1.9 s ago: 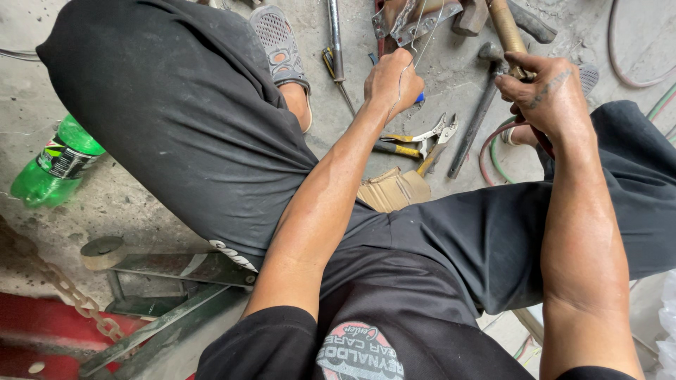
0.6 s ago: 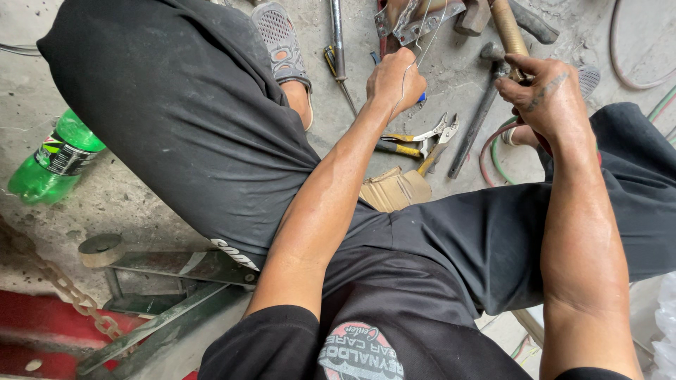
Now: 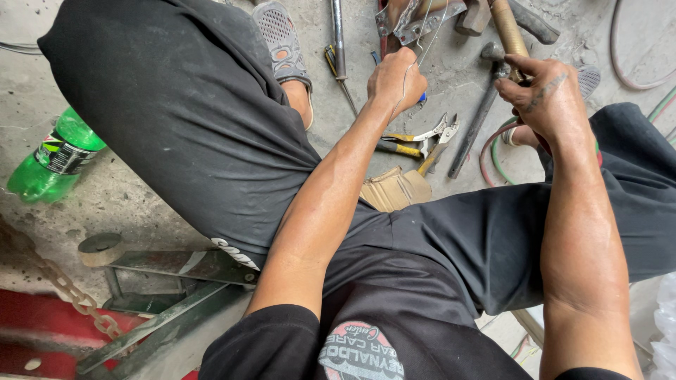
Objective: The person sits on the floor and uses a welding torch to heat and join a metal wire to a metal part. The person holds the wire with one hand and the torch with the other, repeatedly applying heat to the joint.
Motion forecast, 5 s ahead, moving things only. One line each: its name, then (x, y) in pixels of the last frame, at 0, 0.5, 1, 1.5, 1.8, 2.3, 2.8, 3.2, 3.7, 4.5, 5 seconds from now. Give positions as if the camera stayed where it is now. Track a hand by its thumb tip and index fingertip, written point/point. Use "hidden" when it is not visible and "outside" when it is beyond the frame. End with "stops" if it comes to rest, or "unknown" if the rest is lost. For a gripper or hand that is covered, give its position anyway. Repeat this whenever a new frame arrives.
brass welding torch: (511, 40) (510, 41) (510, 40) (511, 40) (511, 38) (511, 38) (509, 40) (508, 40) (513, 39) (507, 47) (495, 53)
thin bent welding wire: (410, 68) (409, 69) (408, 69) (409, 69) (410, 69) (410, 69) (408, 71) (408, 71) (410, 71) (412, 75) (394, 88)
left hand: (410, 77)/(410, 79) (410, 78)/(409, 77) (410, 78)/(409, 78) (412, 79)/(410, 79) (412, 79)/(411, 79) (411, 78)/(410, 79) (410, 79)/(409, 80) (409, 78)/(410, 78) (410, 79)/(409, 77) (407, 79)/(404, 77) (395, 86)/(398, 88)
right hand: (500, 87)/(510, 59) (500, 87)/(509, 58) (500, 86)/(509, 58) (501, 86)/(511, 56) (501, 87)/(511, 57) (502, 86)/(511, 56) (500, 87)/(510, 58) (499, 86)/(507, 57) (501, 87)/(510, 57) (493, 96)/(500, 66) (481, 97)/(483, 69)

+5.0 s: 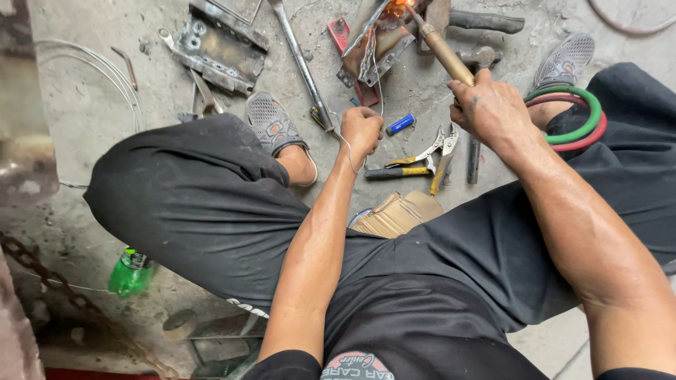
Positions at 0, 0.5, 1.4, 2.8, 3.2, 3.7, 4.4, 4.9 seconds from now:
brass welding torch: (455, 66) (457, 67) (465, 57) stops
thin bent welding wire: (378, 122) (379, 120) (352, 79) (373, 77) (372, 78) (373, 78) (346, 91) (379, 93)
left hand: (378, 121)/(382, 122) (378, 124)/(384, 123) (363, 69)/(369, 50) (382, 69)/(392, 57) (381, 70)/(393, 57) (382, 70)/(392, 58) (342, 84)/(355, 82) (383, 88)/(388, 84)
right hand: (457, 108)/(450, 82) (457, 109)/(453, 85) (468, 99)/(467, 72) (472, 97)/(471, 70) (472, 96)/(471, 69) (471, 96)/(472, 69) (469, 97)/(467, 73) (469, 97)/(467, 71)

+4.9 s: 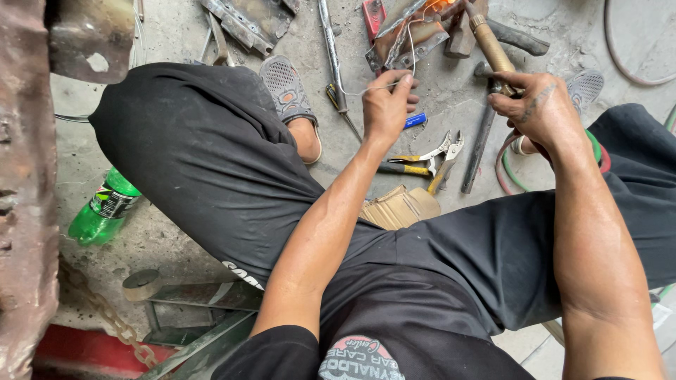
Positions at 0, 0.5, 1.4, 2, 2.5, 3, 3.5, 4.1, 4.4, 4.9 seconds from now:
thin bent welding wire: (401, 81) (402, 81) (405, 81) (414, 78) (417, 106) (407, 119) (399, 122) (405, 122) stops
left hand: (408, 77)/(412, 74) (406, 79)/(410, 73) (411, 79)/(415, 74) (420, 72)/(432, 53) (425, 79)/(433, 72) (417, 107)/(420, 109) (403, 117)/(407, 117) (408, 117)/(409, 119) stops

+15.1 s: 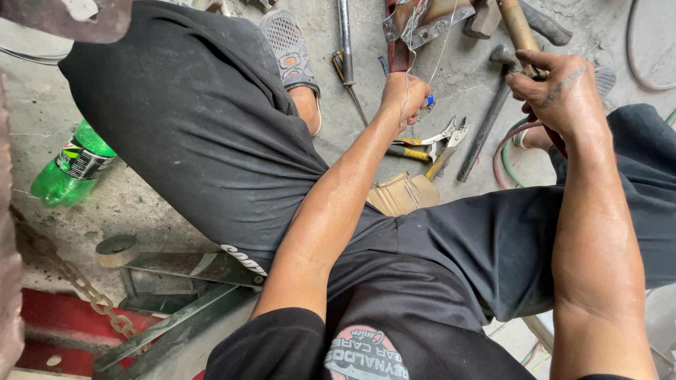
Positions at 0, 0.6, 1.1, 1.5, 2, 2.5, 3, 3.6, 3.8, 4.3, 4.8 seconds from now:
brass welding torch: (522, 36) (521, 35) (521, 35) (522, 35) (521, 34) (523, 35) (523, 35) (523, 35) (523, 35) (520, 41) (583, 69)
thin bent welding wire: (425, 93) (425, 93) (425, 92) (425, 92) (425, 90) (426, 92) (426, 91) (426, 91) (426, 91) (424, 95) (451, 113)
left hand: (425, 92)/(425, 94) (426, 92)/(426, 95) (426, 91)/(426, 94) (426, 91)/(425, 95) (427, 89)/(426, 94) (428, 90)/(428, 95) (427, 91)/(427, 94) (428, 90)/(428, 93) (428, 89)/(428, 94) (427, 94)/(427, 97) (477, 111)/(479, 105)
right hand: (511, 80)/(522, 52) (511, 80)/(521, 52) (511, 80)/(521, 52) (510, 80)/(521, 52) (511, 80)/(521, 52) (515, 79)/(522, 52) (516, 80)/(522, 52) (515, 80)/(522, 53) (513, 80)/(523, 53) (509, 85)/(518, 58) (574, 123)/(580, 97)

